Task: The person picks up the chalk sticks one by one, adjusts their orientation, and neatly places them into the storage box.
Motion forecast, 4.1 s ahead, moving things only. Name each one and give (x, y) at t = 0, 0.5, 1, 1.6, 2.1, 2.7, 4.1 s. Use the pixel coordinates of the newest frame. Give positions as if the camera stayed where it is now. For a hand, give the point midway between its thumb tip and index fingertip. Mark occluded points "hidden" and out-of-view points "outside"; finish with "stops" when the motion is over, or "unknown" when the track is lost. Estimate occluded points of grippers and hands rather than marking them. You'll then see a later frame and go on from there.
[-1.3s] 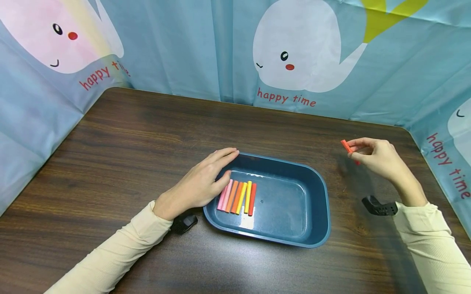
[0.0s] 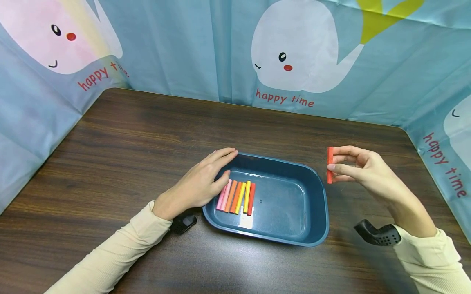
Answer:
red chalk stick: (330, 165) (314, 172) (296, 178) (277, 188) (272, 184) (261, 189) (257, 200)
right hand: (326, 163) (309, 168) (290, 175) (271, 183) (266, 179) (255, 184) (256, 190)

